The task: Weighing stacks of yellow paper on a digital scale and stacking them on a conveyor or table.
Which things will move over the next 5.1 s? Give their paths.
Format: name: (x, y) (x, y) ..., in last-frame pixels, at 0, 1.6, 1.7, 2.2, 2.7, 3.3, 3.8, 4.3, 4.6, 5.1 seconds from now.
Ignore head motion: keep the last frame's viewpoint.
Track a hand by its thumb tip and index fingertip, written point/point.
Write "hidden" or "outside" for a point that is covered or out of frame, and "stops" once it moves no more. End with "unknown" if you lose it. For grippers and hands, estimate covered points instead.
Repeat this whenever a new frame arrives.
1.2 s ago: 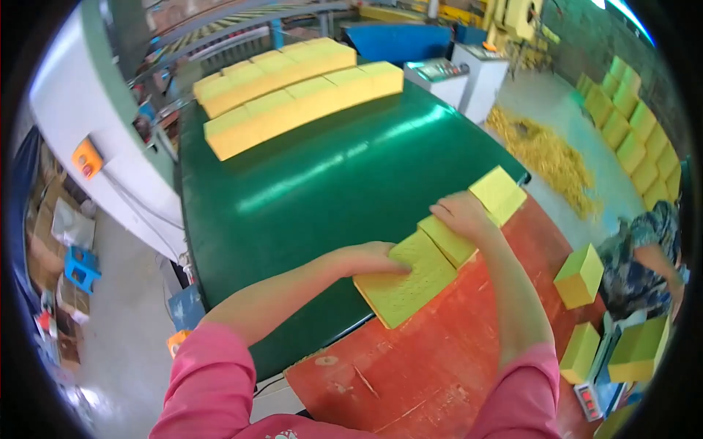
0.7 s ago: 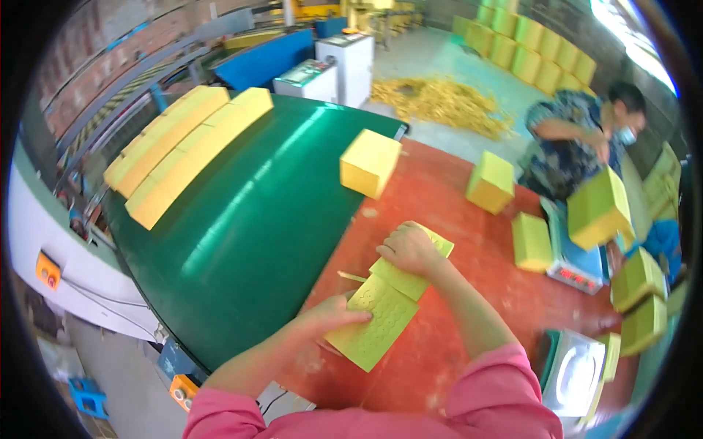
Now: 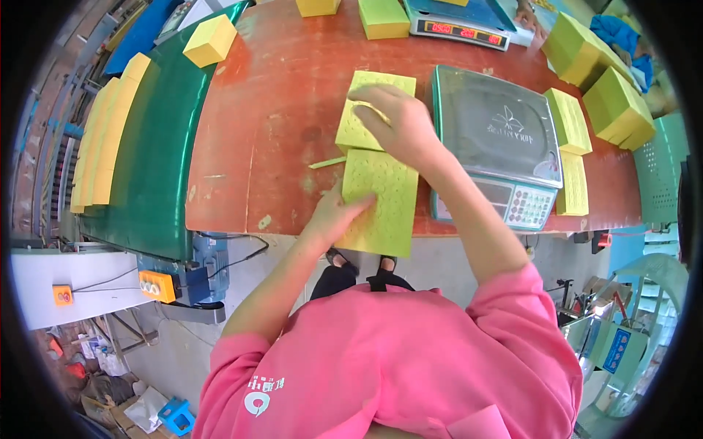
thick stack of yellow paper: (380, 203) (512, 103) (509, 106) (507, 141) stops
thick stack of yellow paper: (376, 110) (396, 117) (396, 117) (396, 117) (377, 189) (338, 207) (326, 235) (314, 250) (515, 124) (535, 67)
left hand: (372, 193)/(369, 178) (501, 109)/(506, 102) (496, 116)/(503, 109) (401, 128)/(368, 87) (324, 218)/(362, 171) (284, 236)/(319, 225) (291, 260)/(310, 245) (256, 276)/(268, 251) (439, 120)/(464, 103) (535, 35)/(511, 42)
right hand: (362, 109)/(361, 101) (543, 122)/(548, 83) (542, 124)/(546, 85) (537, 154)/(549, 113) (408, 206)/(417, 163) (362, 228)/(378, 190) (390, 249)/(390, 220) (373, 245)/(357, 237) (580, 160)/(547, 141) (556, 84)/(545, 93)

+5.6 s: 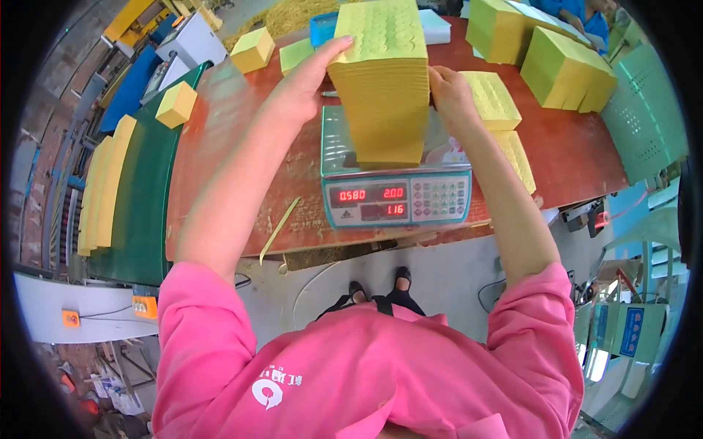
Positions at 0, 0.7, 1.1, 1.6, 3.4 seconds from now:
thick stack of yellow paper: (381, 60) (380, 85) stops
narrow yellow paper strip: (279, 228) (277, 222) (307, 311) hidden hidden
left hand: (348, 39)/(352, 56) (266, 249)/(263, 246) (279, 313)/(270, 306) (361, 208)/(365, 202) (513, 210)/(517, 196)
right hand: (423, 70)/(418, 82) (469, 152)/(453, 147) (484, 148)/(466, 145) (491, 164)/(475, 164) (597, 174)/(583, 155)

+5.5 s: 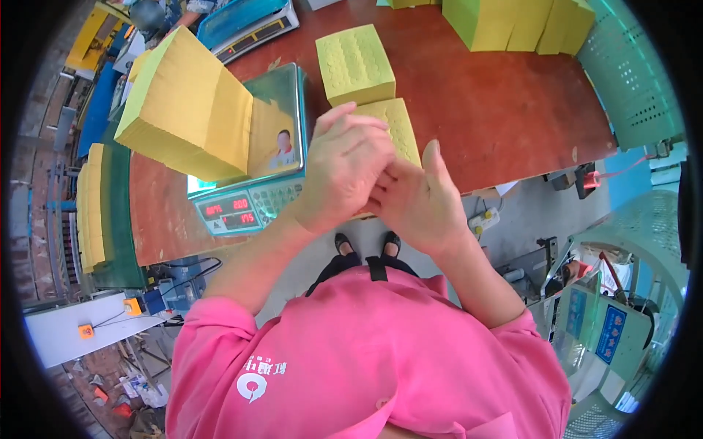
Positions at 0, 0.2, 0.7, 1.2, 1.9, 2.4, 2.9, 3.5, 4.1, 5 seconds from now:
thin sheaf of embossed yellow paper: (393, 130) (393, 130) (393, 130) (399, 140) (406, 196) (321, 202) (107, 100) (143, 72) (147, 81) (127, 96)
left hand: (384, 159)/(388, 152) (335, 195)/(327, 197) (369, 210)/(361, 201) (381, 181)/(383, 163) (393, 232)/(384, 224) (287, 222)/(299, 217) (97, 131)/(108, 134) (135, 82)/(139, 92) (139, 88)/(141, 98) (159, 250)/(161, 244)
right hand: (439, 139)/(360, 153) (450, 182)/(404, 184) (447, 203)/(432, 199) (452, 219)/(439, 215) (435, 204)/(435, 182) (390, 202)/(391, 160) (139, 68)/(149, 35) (164, 48)/(181, 28) (181, 58)/(194, 24) (197, 210)/(193, 194)

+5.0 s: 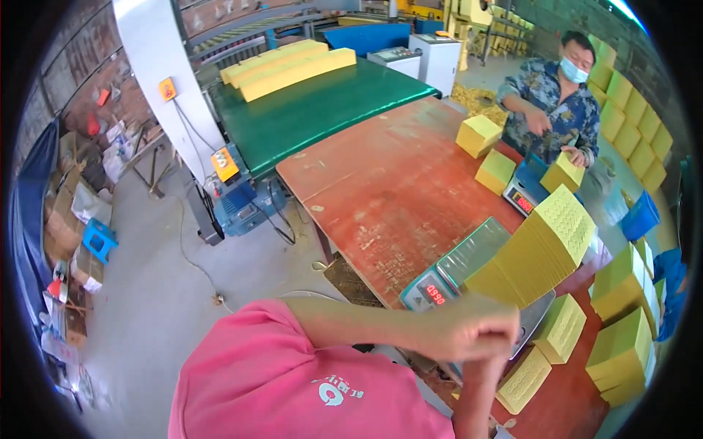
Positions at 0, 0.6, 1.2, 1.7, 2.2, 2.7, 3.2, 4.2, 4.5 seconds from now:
left hand: (508, 350)/(501, 341) (525, 433)/(513, 421) outside outside (506, 424)/(503, 417) (498, 402)/(499, 394) (505, 399)/(506, 392) (578, 215)/(575, 190) (583, 229)/(569, 210)
right hand: (488, 322)/(488, 303) (433, 366)/(424, 344) (460, 389)/(459, 365) (465, 383)/(468, 360) (441, 352)/(439, 330) (434, 331)/(433, 309) (443, 336)/(441, 315) (459, 341)/(457, 327) (458, 341)/(456, 329)

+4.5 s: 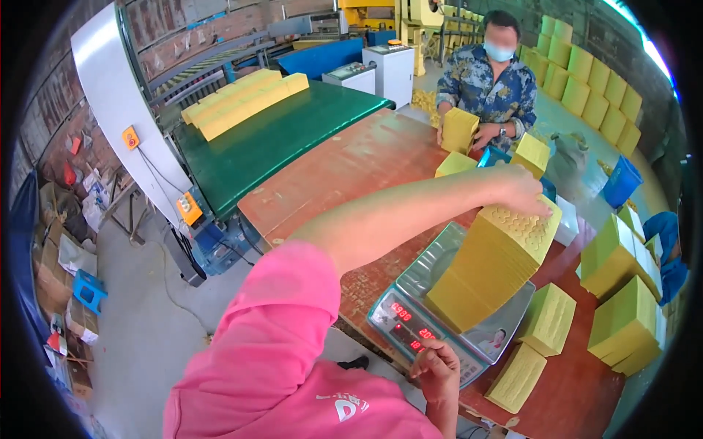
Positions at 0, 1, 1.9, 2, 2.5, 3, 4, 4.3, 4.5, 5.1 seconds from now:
thick stack of yellow paper: (466, 294) (445, 324) (449, 324) (448, 329) (454, 324) (448, 325) (596, 398) (583, 397) (584, 394) (602, 388)
thick stack of yellow paper: (507, 244) (470, 278) (480, 275) (483, 279) (487, 273) (481, 272) (591, 373) (583, 373) (584, 369) (603, 358)
thin sheaf of embossed yellow paper: (525, 225) (503, 274) (510, 266) (511, 265) (509, 258) (507, 250) (611, 376) (602, 368) (604, 364) hidden
left hand: (548, 213)/(531, 195) (525, 251)/(519, 220) (529, 257)/(532, 217) (533, 265)/(535, 222) (530, 260)/(532, 219) (501, 229)/(494, 214) (575, 359)/(578, 340) (564, 355)/(565, 343) (568, 346)/(565, 338) (590, 359)/(589, 344)
right hand: (428, 354)/(423, 342) (446, 360)/(436, 336) (452, 355)/(452, 342) (454, 359)/(454, 347) (462, 357)/(459, 344) (466, 351)/(458, 333) (600, 407)/(602, 397) (593, 407)/(595, 400) (592, 408)/(595, 402) (602, 403)/(601, 393)

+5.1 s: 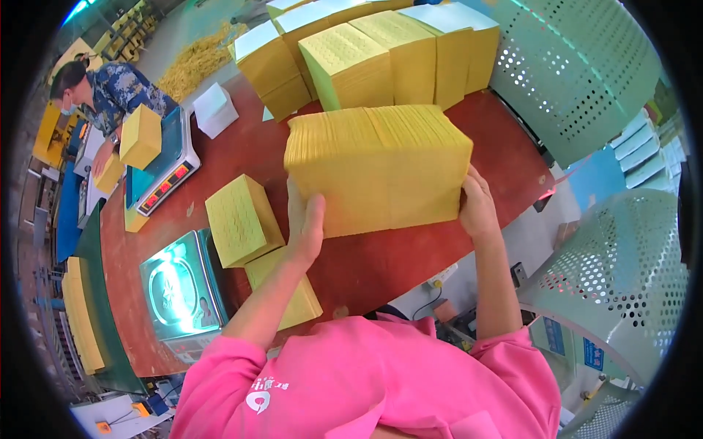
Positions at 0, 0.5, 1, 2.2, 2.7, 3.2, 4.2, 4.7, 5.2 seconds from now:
thick stack of yellow paper: (424, 167) (419, 183) (405, 197) (368, 199) (362, 194) (362, 201) (321, 155) (319, 151) (341, 147)
thick stack of yellow paper: (338, 172) (343, 199) (338, 201) (298, 189) (297, 176) (297, 177) (286, 108) (283, 103) (277, 106)
thin sheaf of embossed yellow paper: hidden hidden hidden (280, 168) (280, 149) (280, 149) (274, 81) (271, 74) (267, 86)
left hand: (320, 195)/(317, 172) (352, 242)/(339, 221) (316, 237)/(303, 194) (284, 174)/(264, 163) (290, 160)/(266, 146) (308, 155)/(278, 135) (298, 133)/(289, 85) (294, 127)/(286, 81) (323, 142)/(309, 93)
right hand: (456, 173)/(442, 163) (454, 190)/(441, 175) (441, 175)/(425, 170) (365, 165)/(354, 168) (370, 170)/(363, 166) (389, 215)/(382, 196) (344, 164)/(350, 161) (340, 169)/(341, 159) (353, 160)/(352, 155)

